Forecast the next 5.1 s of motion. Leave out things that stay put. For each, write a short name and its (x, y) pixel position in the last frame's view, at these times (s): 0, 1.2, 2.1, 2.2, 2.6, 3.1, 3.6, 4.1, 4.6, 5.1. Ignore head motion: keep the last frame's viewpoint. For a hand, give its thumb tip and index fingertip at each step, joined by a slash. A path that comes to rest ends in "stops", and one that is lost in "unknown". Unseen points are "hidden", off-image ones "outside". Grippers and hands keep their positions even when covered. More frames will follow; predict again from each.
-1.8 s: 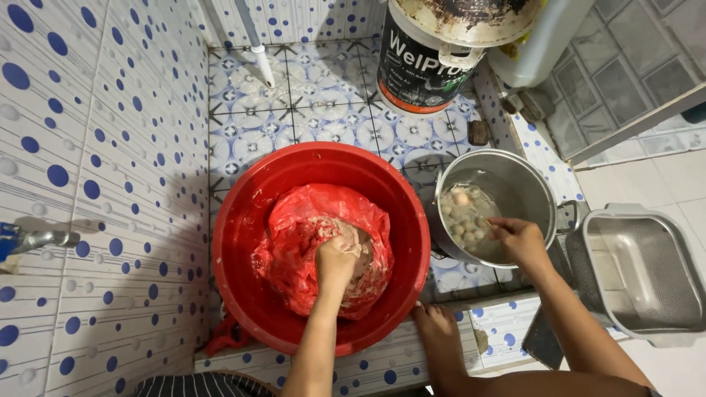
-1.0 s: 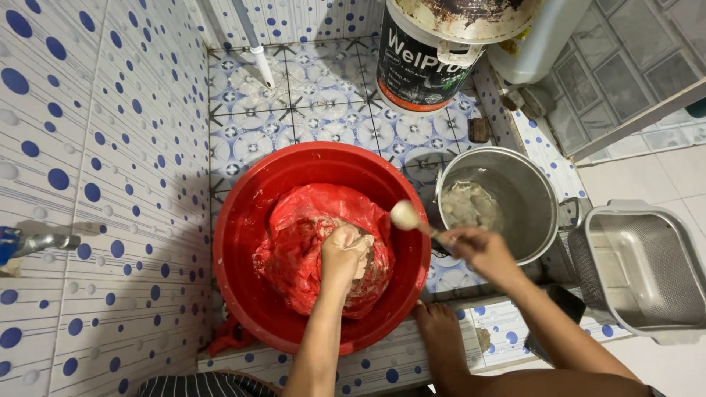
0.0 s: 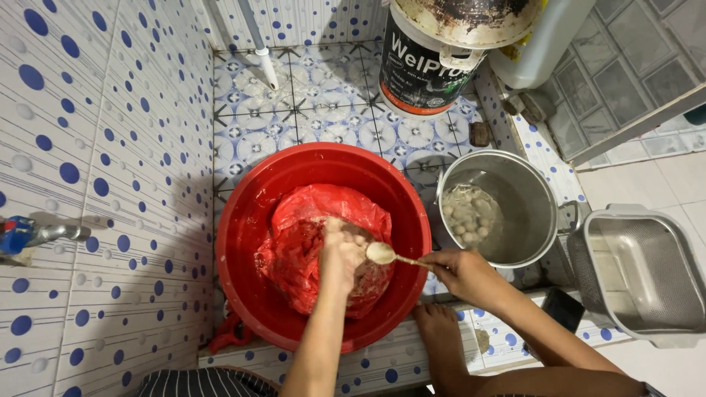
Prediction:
metal spoon: (395, 257) (419, 218) (421, 218) (421, 218) (421, 219) (421, 220) (422, 220) (423, 220) (395, 229) (387, 243)
small round raw meatball: hidden (349, 235) (356, 236) (356, 237) (360, 233) (363, 236) (369, 238) stops
left hand: (332, 218)/(346, 233) (378, 237)/(364, 236) (381, 242)/(369, 243) (380, 241)/(371, 244) (385, 231)/(376, 233) (393, 245)/(374, 248) (395, 244)/(383, 236) (388, 228)/(383, 238) (395, 248)/(383, 247) (389, 251)/(387, 243)
right hand: (426, 267)/(416, 264) (451, 247)/(441, 235) (452, 249)/(446, 238) (452, 249)/(445, 238) (454, 248)/(447, 237) (453, 250)/(446, 238) (452, 250)/(446, 239) (453, 249)/(447, 238) (430, 256)/(418, 246) (417, 263)/(404, 253)

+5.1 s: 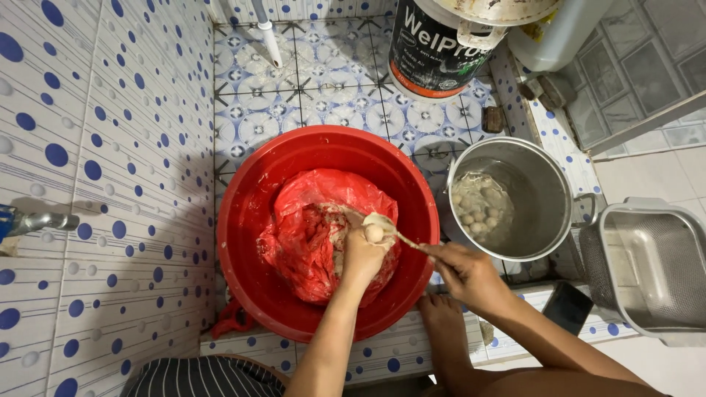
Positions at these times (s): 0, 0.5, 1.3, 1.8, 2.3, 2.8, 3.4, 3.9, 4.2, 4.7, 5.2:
metal spoon: (397, 235) (404, 239) (493, 216) (506, 216) (503, 207) (499, 207) (492, 211) (490, 207) (503, 199) (462, 158) (427, 191)
lump of beige meatball paste: hidden hidden hidden hidden hidden hidden hidden (359, 226) (355, 227) (345, 237) (351, 241)
left hand: (397, 241)/(396, 233) (371, 249)/(373, 251) (362, 245)/(361, 245) (362, 249)/(355, 245) (365, 265)/(367, 263) (348, 269)/(364, 256) (362, 270)/(362, 270) (368, 212)/(363, 206) (354, 206)/(359, 203) (365, 205)/(346, 204) (349, 196)/(355, 208)
right hand: (428, 256)/(415, 246) (443, 260)/(434, 253) (510, 232)/(502, 225) (517, 225)/(512, 219) (529, 235)/(525, 227) (526, 235)/(521, 227) (520, 238)/(514, 230) (519, 236)/(512, 227) (529, 230)/(524, 221) (512, 192)/(499, 180) (467, 219)/(456, 208)

